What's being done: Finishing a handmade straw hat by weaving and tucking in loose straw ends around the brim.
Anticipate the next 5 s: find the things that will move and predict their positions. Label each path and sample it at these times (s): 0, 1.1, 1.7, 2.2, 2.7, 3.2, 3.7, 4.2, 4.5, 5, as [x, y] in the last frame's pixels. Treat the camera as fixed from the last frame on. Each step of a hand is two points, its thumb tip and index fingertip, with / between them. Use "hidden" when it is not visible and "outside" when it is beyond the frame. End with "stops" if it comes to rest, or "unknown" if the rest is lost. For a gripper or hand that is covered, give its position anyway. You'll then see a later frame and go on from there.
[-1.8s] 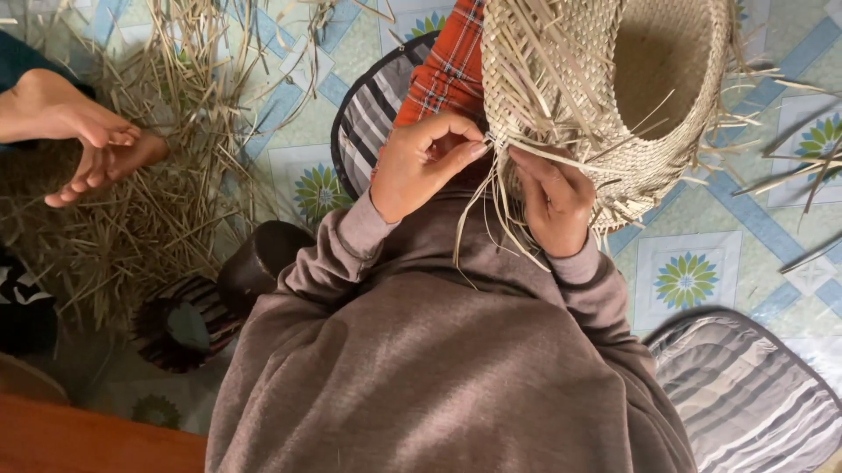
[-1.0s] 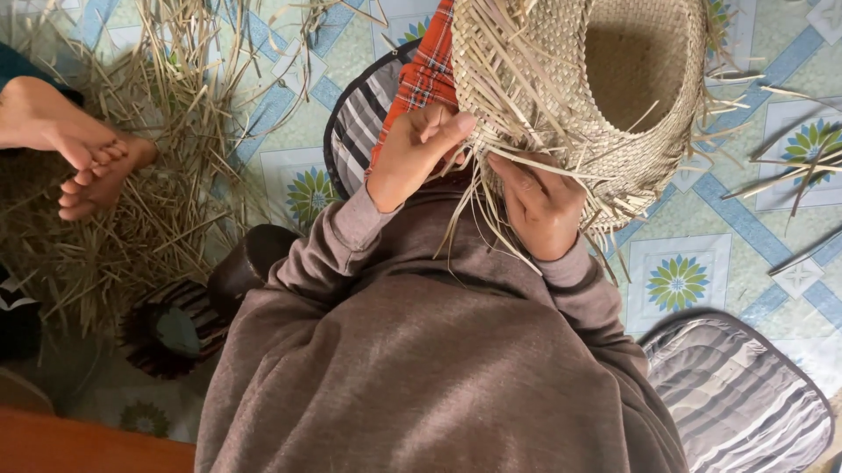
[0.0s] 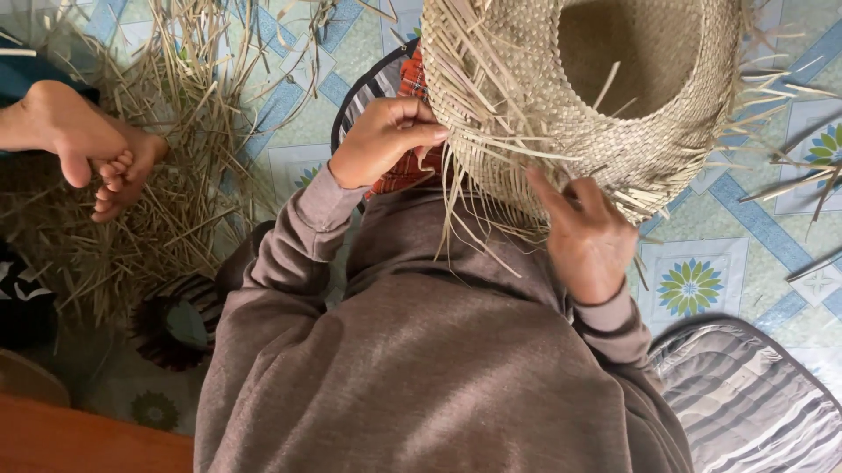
woven straw hat: [581, 92] [585, 85] [584, 87] [589, 85] [592, 91] [605, 89] [599, 91] [583, 112] [579, 119] [578, 127]
left hand: [442, 133]/[441, 137] [464, 145]/[456, 132] [460, 154]/[461, 138] [462, 157]/[464, 138] [465, 165]/[471, 141] [432, 206]/[459, 150] [464, 141]/[481, 140] [465, 178]/[469, 172] [459, 246]/[471, 242] [440, 278]/[452, 276]
right hand: [562, 186]/[530, 172] [520, 162]/[497, 160] [504, 159]/[487, 157] [517, 175]/[491, 161] [501, 161]/[486, 159] [515, 145]/[507, 141] [510, 157]/[504, 155] [497, 161]/[495, 160] stops

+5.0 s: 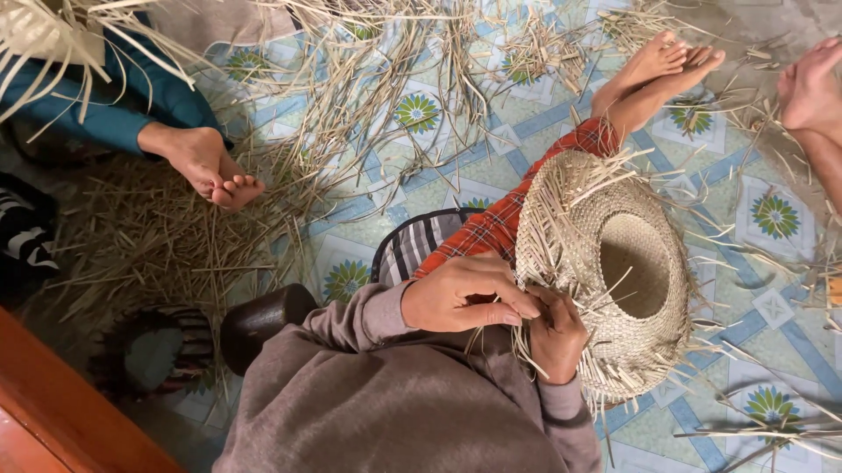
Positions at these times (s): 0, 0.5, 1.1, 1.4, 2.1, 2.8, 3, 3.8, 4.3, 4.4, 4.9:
woven straw hat: [605, 276] [604, 271] [611, 264] [611, 258] [609, 260] [606, 268] [606, 269] [601, 277] [601, 284] [602, 283] [599, 263]
left hand: [515, 318]/[529, 312] [509, 283]/[510, 276] [521, 275]/[521, 270] [520, 271]/[519, 266] [522, 278]/[526, 272] [518, 280]/[513, 282] [513, 278]/[508, 281] [496, 270]/[491, 271] [502, 280]/[495, 277] stops
right hand: [533, 295]/[533, 292] [530, 295]/[531, 290] [539, 291]/[539, 286] [536, 288]/[536, 284] [537, 286]/[533, 281] [539, 297]/[530, 288] [544, 301]/[529, 285] [571, 353]/[568, 347] [540, 311]/[526, 304] [543, 311]/[529, 302] [547, 305]/[531, 294]

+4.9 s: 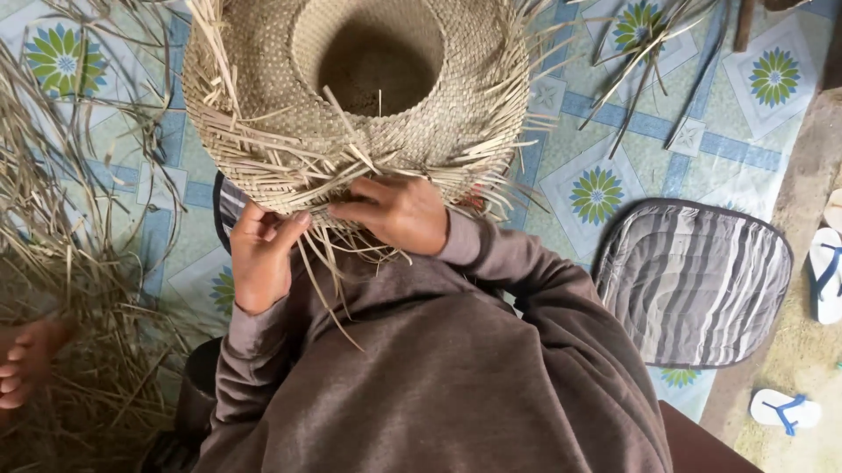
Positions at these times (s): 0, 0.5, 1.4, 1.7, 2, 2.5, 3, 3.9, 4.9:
woven straw hat: [358, 92] [364, 81] [348, 117] [349, 116] [371, 127] [359, 129] [358, 125] [364, 127] [368, 124]
left hand: [309, 215]/[292, 205] [306, 219]/[297, 201] [316, 220]/[309, 214] [312, 216]/[304, 209] [308, 220]/[307, 203] [296, 222]/[302, 219] [301, 225]/[306, 221] [311, 224]/[315, 223] [308, 222]/[321, 221]
right hand: [354, 199]/[331, 206] [352, 211]/[332, 212] [362, 209]/[343, 220] [352, 202]/[336, 207] [354, 205]/[342, 208] [350, 213]/[330, 214] [365, 210]/[338, 216] [353, 212]/[336, 216] [347, 207]/[342, 208]

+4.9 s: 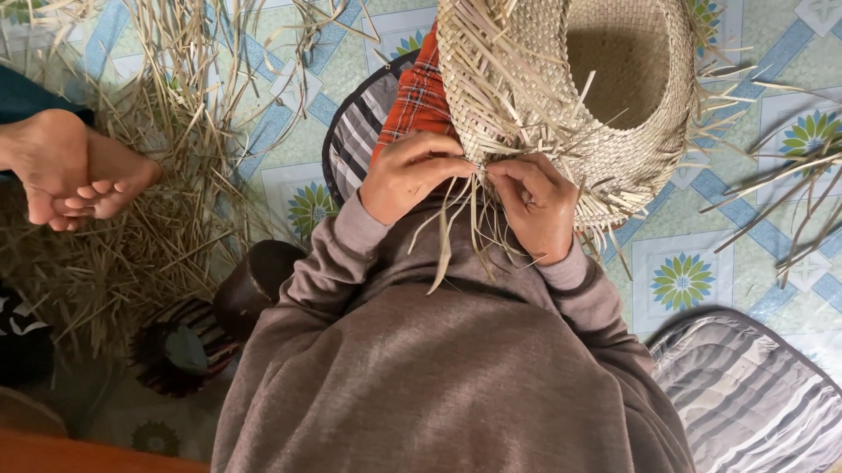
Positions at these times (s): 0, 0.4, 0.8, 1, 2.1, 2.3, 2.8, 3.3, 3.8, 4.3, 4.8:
woven straw hat: [570, 99] [570, 99] [570, 99] [568, 99] [575, 73] [585, 65] [579, 64] [581, 65] [585, 65] [572, 62] [534, 83]
left hand: [460, 164]/[473, 168] [442, 255]/[447, 259] [452, 181]/[456, 167] [457, 175]/[460, 163] [460, 166]/[444, 170] [463, 173]/[451, 165] [460, 170]/[456, 168] [457, 168]/[453, 175] [458, 170]/[453, 170] [464, 162]/[458, 163] [443, 157]/[434, 168]
right hand: [493, 168]/[491, 167] [494, 164]/[490, 166] [494, 170]/[492, 169] [493, 170]/[492, 168] [496, 176]/[491, 173] [498, 179]/[495, 177] [503, 177]/[490, 171] [498, 179]/[489, 173] [497, 176]/[490, 168] [500, 174]/[482, 166] [490, 171]/[449, 162]

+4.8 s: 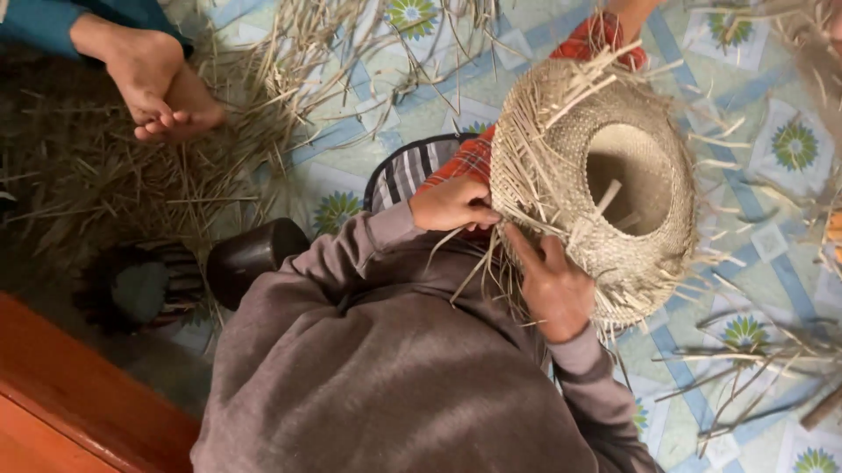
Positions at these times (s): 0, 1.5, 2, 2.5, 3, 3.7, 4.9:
woven straw hat: [595, 194] [608, 216] [613, 217] [608, 207] [608, 209] [623, 202] [634, 202]
left hand: [500, 219]/[486, 226] [506, 217]/[506, 204] [514, 231]/[522, 213] [514, 231]/[526, 216] [514, 231]/[527, 219] [506, 231]/[513, 219] [519, 272]/[526, 274]
right hand: [536, 244]/[507, 223] [541, 244]/[534, 233] [542, 249]/[534, 242] [555, 257]/[536, 247] [548, 257]/[532, 247] [532, 245]/[534, 245] [532, 245]/[533, 245]

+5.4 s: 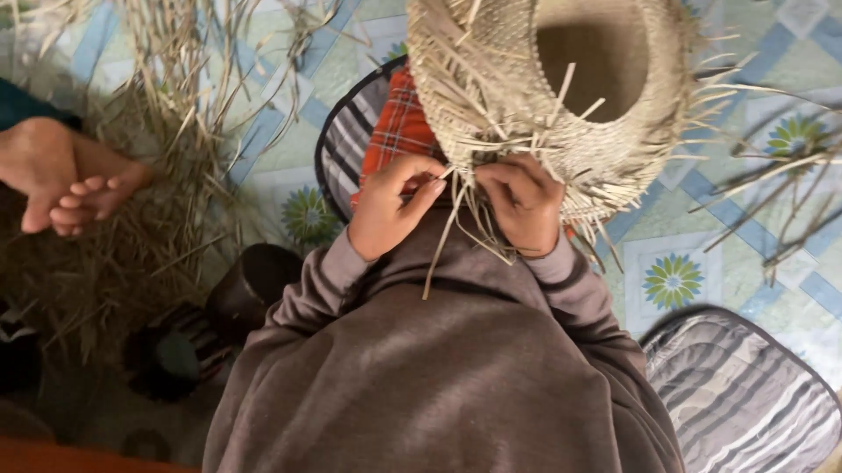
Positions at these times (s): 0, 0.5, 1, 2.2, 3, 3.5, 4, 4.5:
woven straw hat: [550, 97] [549, 100] [545, 103] [543, 108] stops
left hand: [443, 182]/[442, 168] [444, 172]/[443, 168] [439, 168]/[439, 179] [422, 170]/[421, 174] [427, 162]/[419, 165] [440, 176]/[433, 157] [441, 183]/[436, 155] [443, 187]/[440, 169]
right hand: [482, 169]/[479, 170] [482, 171]/[480, 172] [480, 175]/[473, 176] [559, 177]/[522, 169] [492, 178]/[471, 180] [491, 177]/[472, 182] [486, 176]/[467, 181] [478, 178]/[467, 181]

